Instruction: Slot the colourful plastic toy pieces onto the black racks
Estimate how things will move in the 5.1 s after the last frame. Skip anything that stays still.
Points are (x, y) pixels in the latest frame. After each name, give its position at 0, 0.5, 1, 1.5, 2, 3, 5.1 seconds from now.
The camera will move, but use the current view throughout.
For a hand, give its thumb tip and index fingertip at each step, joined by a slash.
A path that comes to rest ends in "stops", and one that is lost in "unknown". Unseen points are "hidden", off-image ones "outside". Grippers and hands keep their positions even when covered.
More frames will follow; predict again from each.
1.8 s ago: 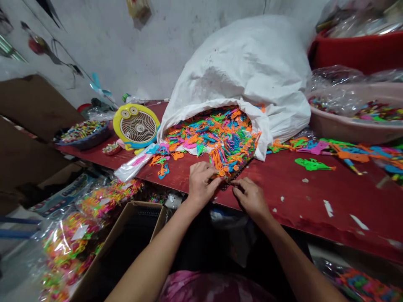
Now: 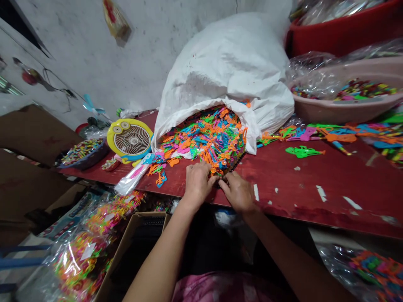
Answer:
left hand: (217, 176)/(212, 176) (217, 168)/(212, 170) (219, 169)/(216, 167) (221, 167)/(218, 163) (215, 165)/(211, 156) (241, 191)/(226, 175) unknown
right hand: (221, 180)/(223, 183) (221, 178)/(223, 180) (221, 177)/(222, 179) (220, 175)/(221, 178) (220, 176)/(221, 178) (234, 165)/(229, 161) (253, 171)/(254, 173)

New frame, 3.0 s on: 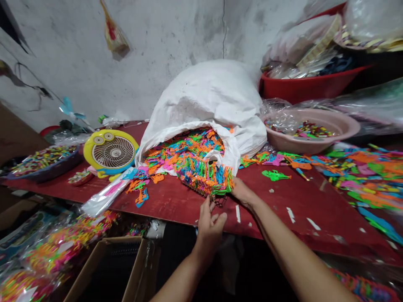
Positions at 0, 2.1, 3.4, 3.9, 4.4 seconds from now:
right hand: (218, 186)/(214, 181) (234, 192)/(236, 194) (232, 194)/(234, 197) (232, 196)/(233, 197) unknown

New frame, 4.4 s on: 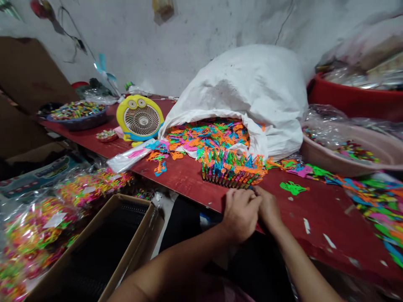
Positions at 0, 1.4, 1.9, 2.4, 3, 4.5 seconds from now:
black rack filled with colourful toy pieces: (233, 169) (223, 167) (221, 164) (223, 164) (224, 166) (219, 165)
pink and blue toy pieces: (303, 171) (303, 171) (298, 178) (290, 186) (253, 192) (227, 197)
left hand: (258, 208)/(265, 199) (221, 191)/(212, 172) (218, 186)/(217, 175) (210, 190)/(209, 176) (211, 193)/(208, 183) (202, 191)/(205, 182)

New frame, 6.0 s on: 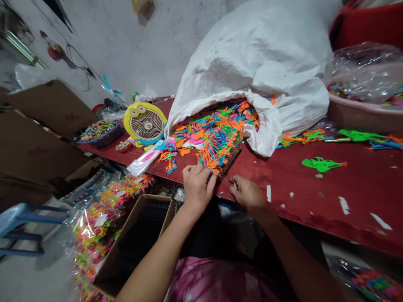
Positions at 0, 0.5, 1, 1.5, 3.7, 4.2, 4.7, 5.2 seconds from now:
black rack filled with colourful toy pieces: (222, 151) (219, 148) (218, 149) (222, 152) (223, 141) (218, 152) (241, 152) (271, 151)
green toy pieces: (360, 135) (360, 135) (360, 135) (360, 135) (360, 135) (360, 135) (360, 135) (363, 143)
left hand: (215, 173)/(214, 174) (212, 171)/(211, 173) (195, 171)/(195, 161) (209, 175)/(211, 164) unknown
right hand: (233, 186)/(230, 183) (217, 179)/(216, 178) (216, 176)/(217, 175) (225, 177)/(228, 179) (221, 182)/(224, 181) (316, 190)/(309, 189) (364, 146)/(346, 141) (363, 155)/(351, 155)

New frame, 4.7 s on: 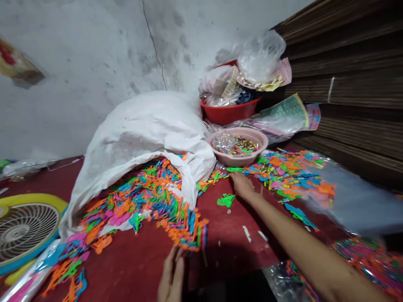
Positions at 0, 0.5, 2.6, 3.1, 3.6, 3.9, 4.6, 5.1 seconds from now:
black rack filled with colourful toy pieces: (169, 218) (191, 209) hidden hidden (183, 211) (182, 214) (183, 218) (174, 232)
green toy pieces: (234, 169) (237, 178) (242, 216) (242, 218) (240, 218) (237, 216) (224, 209) (223, 208)
right hand: (237, 180)/(231, 177) (238, 189)/(234, 189) (233, 231)/(237, 238) (235, 235)/(239, 242) (234, 237)/(236, 241) (227, 234)/(231, 241) (213, 226)/(222, 239) (213, 226)/(217, 230)

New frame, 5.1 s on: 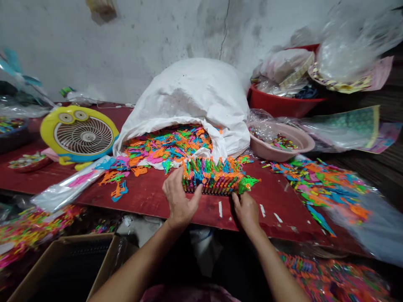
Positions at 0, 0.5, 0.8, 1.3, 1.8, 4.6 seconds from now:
black rack filled with colourful toy pieces: (213, 176) (207, 174) (204, 174) (206, 176) (216, 178) (209, 189)
left hand: (201, 184)/(185, 167) (252, 183)/(248, 178) (246, 179)/(244, 181) (244, 179)/(242, 180) (239, 136)/(243, 131) (197, 173)/(198, 176)

